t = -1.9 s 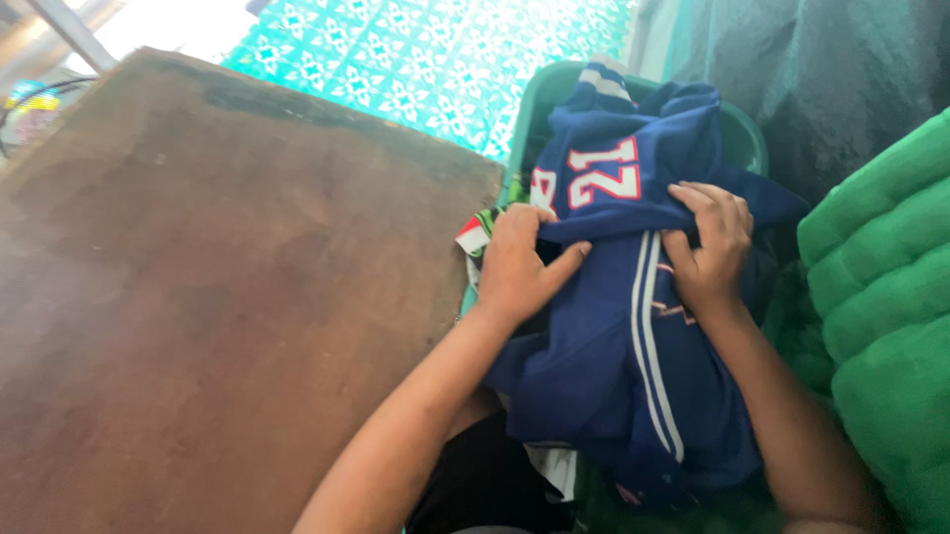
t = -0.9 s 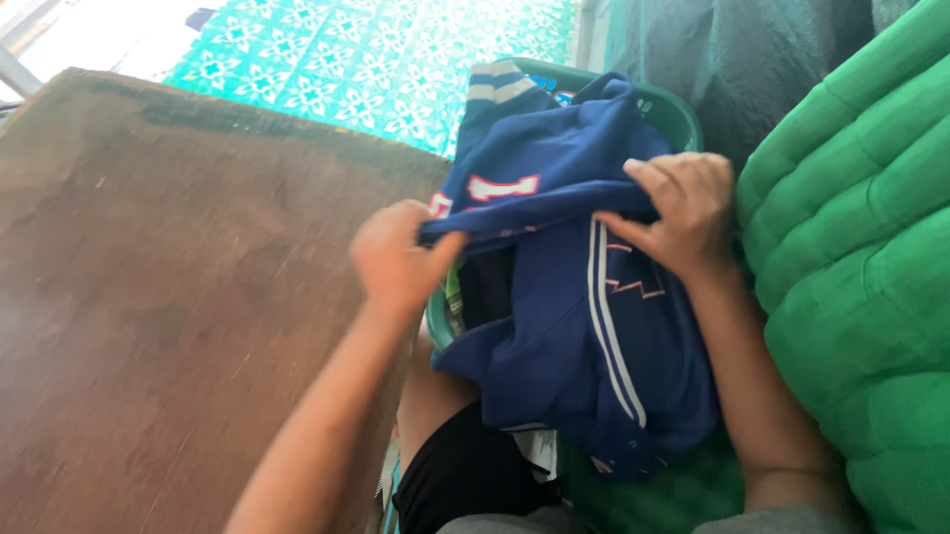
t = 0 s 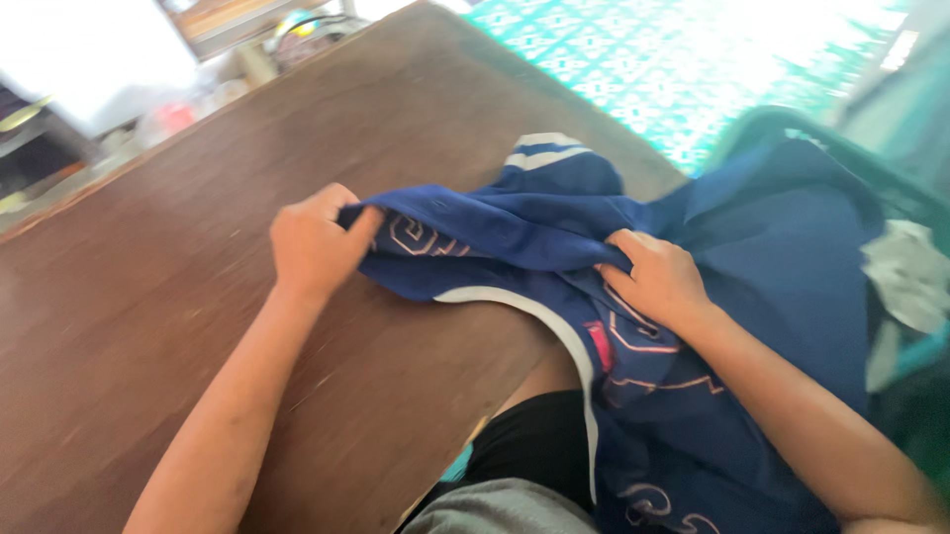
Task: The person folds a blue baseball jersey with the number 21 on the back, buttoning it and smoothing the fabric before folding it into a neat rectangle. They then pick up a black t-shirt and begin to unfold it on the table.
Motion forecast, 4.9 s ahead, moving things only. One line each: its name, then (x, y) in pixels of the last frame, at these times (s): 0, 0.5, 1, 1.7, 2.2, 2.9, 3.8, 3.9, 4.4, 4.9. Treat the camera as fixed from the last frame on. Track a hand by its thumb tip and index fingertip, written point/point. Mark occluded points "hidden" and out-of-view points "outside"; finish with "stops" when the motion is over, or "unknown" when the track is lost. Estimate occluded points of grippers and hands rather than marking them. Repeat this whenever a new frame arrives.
blue baseball jersey with number 21: (661, 311) (394, 293) (332, 362) (301, 304) (296, 282) (319, 271) (270, 322) (271, 324) (248, 345) (276, 336)
left hand: (379, 201)/(358, 215) outside (264, 517)/(242, 464) (66, 358)/(71, 322) (124, 362)/(138, 327) (321, 365)/(283, 320) (250, 465)/(247, 490) (256, 500)/(235, 507) outside (56, 425)/(10, 385)
right hand: (600, 270)/(611, 245) (343, 141)/(330, 119) (284, 377)/(269, 345) (262, 354)/(253, 332) (349, 296)/(354, 290) (404, 467)/(417, 376) (276, 323)/(265, 316) (266, 398)/(260, 373) (248, 443)/(219, 422) (256, 427)/(242, 423)

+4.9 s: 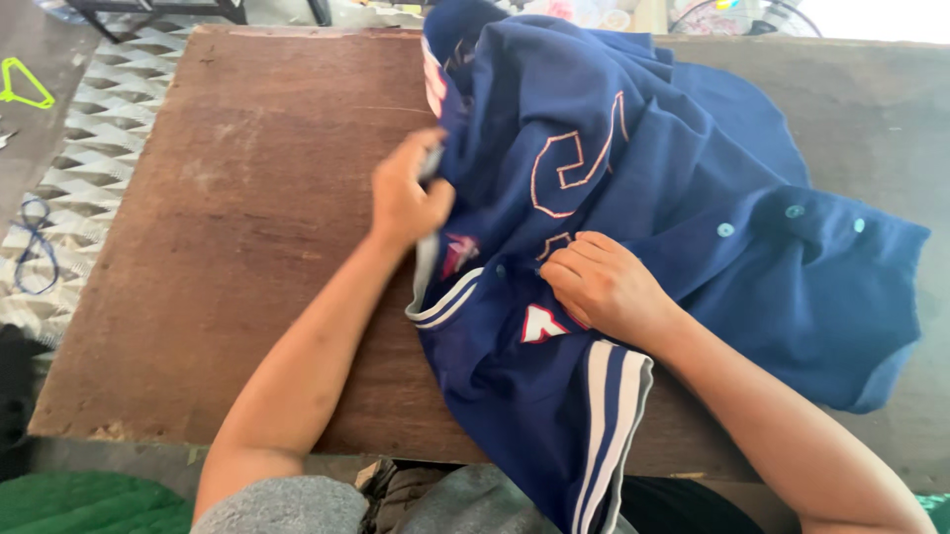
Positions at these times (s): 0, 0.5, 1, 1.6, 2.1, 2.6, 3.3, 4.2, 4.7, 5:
blue baseball jersey with number 21: (616, 230) (644, 243) (648, 235) (647, 230) (649, 226) (650, 240) stops
left hand: (434, 178)/(440, 133) (517, 238)/(513, 221) (531, 263)/(529, 240) (520, 300)/(526, 278) (528, 310)/(529, 288) (532, 312)/(534, 292) (528, 315)/(528, 296) (534, 314)/(536, 297) (535, 320)/(533, 299) (541, 317)/(536, 296)
right hand: (552, 285)/(549, 274) (563, 270)/(567, 255) (583, 261)/(573, 246) (574, 259)/(564, 243) (565, 267)/(553, 244) (564, 263)/(553, 245) (560, 267)/(550, 253) (557, 272)/(548, 252) (568, 273)/(560, 256) (568, 272)/(557, 255)

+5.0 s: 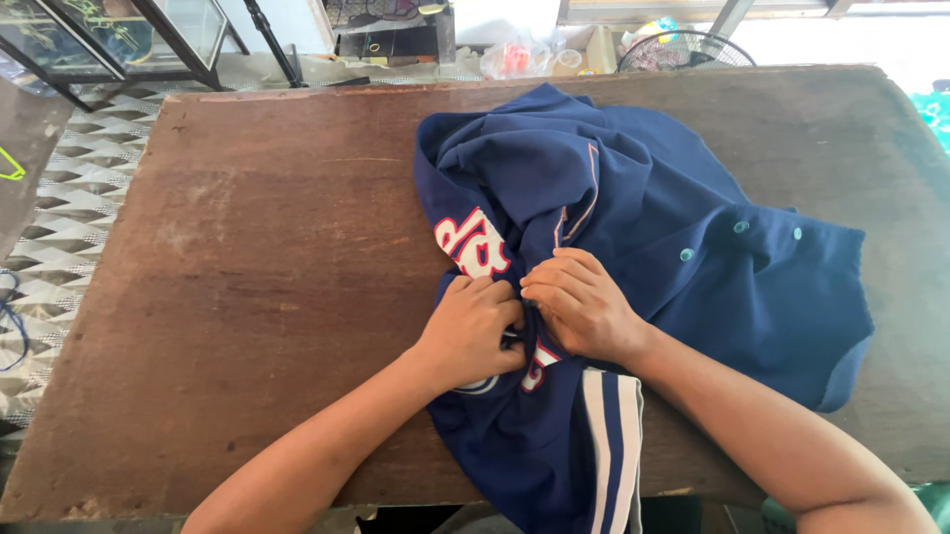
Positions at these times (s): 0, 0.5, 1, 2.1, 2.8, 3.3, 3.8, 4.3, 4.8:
left hand: (520, 350)/(512, 330) (509, 311)/(497, 299) (486, 283)/(483, 276) (519, 323)/(519, 309) (517, 308)/(515, 295) (509, 312)/(516, 297) (452, 265)/(470, 232) (484, 291)/(498, 283) (506, 316)/(510, 316)
right hand: (540, 304)/(527, 290) (543, 317)/(524, 292) (539, 338)/(534, 317) (536, 307)/(524, 278) (542, 290)/(550, 276) (531, 311)/(535, 287) (541, 307)/(532, 277) (542, 294)/(535, 281) (540, 309)/(530, 293)

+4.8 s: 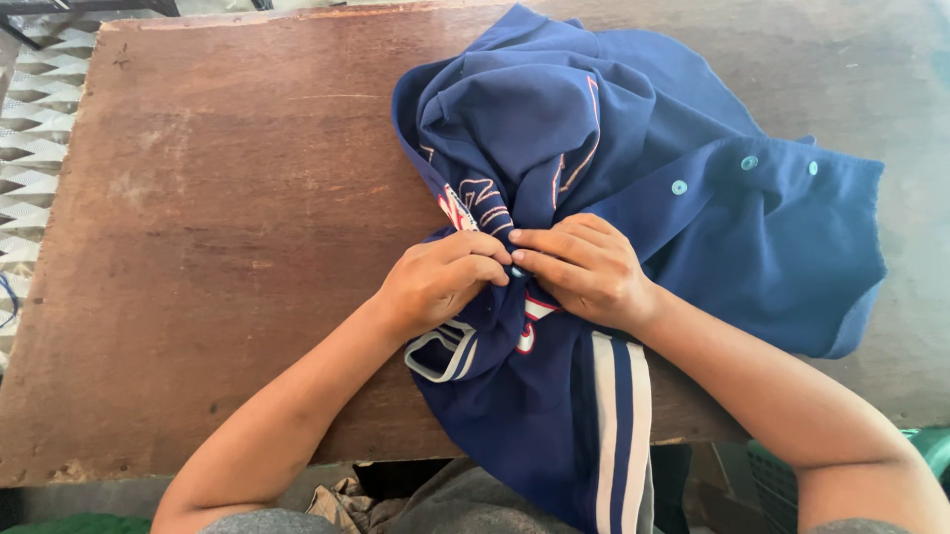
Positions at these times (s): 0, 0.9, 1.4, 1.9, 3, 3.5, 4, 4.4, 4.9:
blue baseball jersey with number 21: (594, 223) (591, 221) (595, 225) (602, 228) (570, 237) (573, 238) (576, 242) (577, 242) (588, 269)
left hand: (494, 277)/(498, 277) (512, 277)/(493, 251) (510, 292)/(509, 258) (506, 281)/(506, 262) (399, 164)/(417, 148) (397, 148)/(413, 131) (466, 189)/(470, 174) (524, 261)/(506, 215) (542, 292)/(554, 269)
right hand: (530, 268)/(519, 252) (526, 262)/(526, 239) (521, 281)/(507, 242) (513, 269)/(516, 249) (527, 248)/(525, 206) (524, 248)/(519, 220) (539, 231)/(542, 218) (539, 224)/(536, 209) (513, 92)/(468, 63)

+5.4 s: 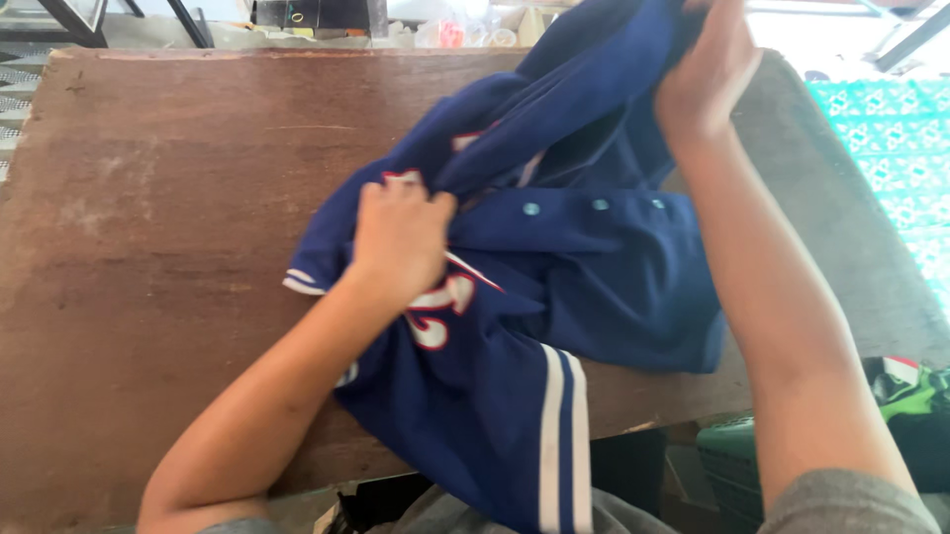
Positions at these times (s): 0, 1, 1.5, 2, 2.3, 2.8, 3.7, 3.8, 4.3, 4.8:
blue baseball jersey with number 21: (527, 260) (515, 277) (506, 257) (516, 265) stops
left hand: (437, 228)/(441, 211) (442, 269)/(453, 260) (437, 249)/(434, 235) (446, 234)/(442, 221) (471, 251)/(464, 234) (472, 253)/(463, 239) (482, 261)/(475, 245) (478, 262)/(476, 247) (471, 264)/(476, 246) (464, 254)/(461, 240)

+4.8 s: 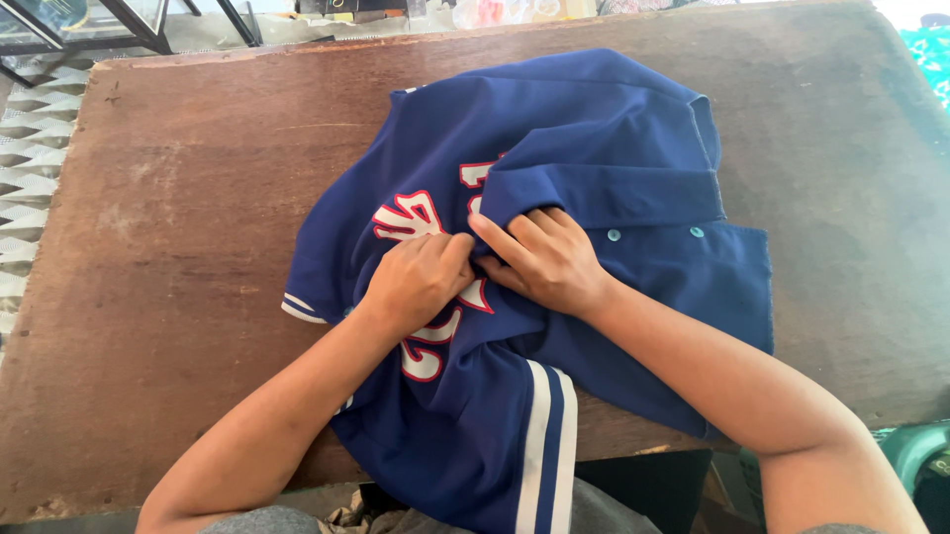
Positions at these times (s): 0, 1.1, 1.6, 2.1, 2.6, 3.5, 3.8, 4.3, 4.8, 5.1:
left hand: (466, 261)/(461, 247) (447, 249)/(453, 237) (454, 253)/(432, 222) (491, 205)/(488, 195) (508, 224)/(503, 211) (511, 226)/(523, 210) (510, 223)/(518, 206) (512, 229)/(508, 213) (516, 231)/(509, 221) (527, 239)/(505, 232)
right hand: (485, 259)/(485, 224) (498, 241)/(508, 183) (556, 187)/(566, 154) (517, 255)/(521, 233) (524, 227)/(532, 221) (529, 223)/(549, 213) (528, 219)/(535, 193) (526, 226)/(527, 210) (599, 208)/(610, 183) (621, 224)/(621, 211)

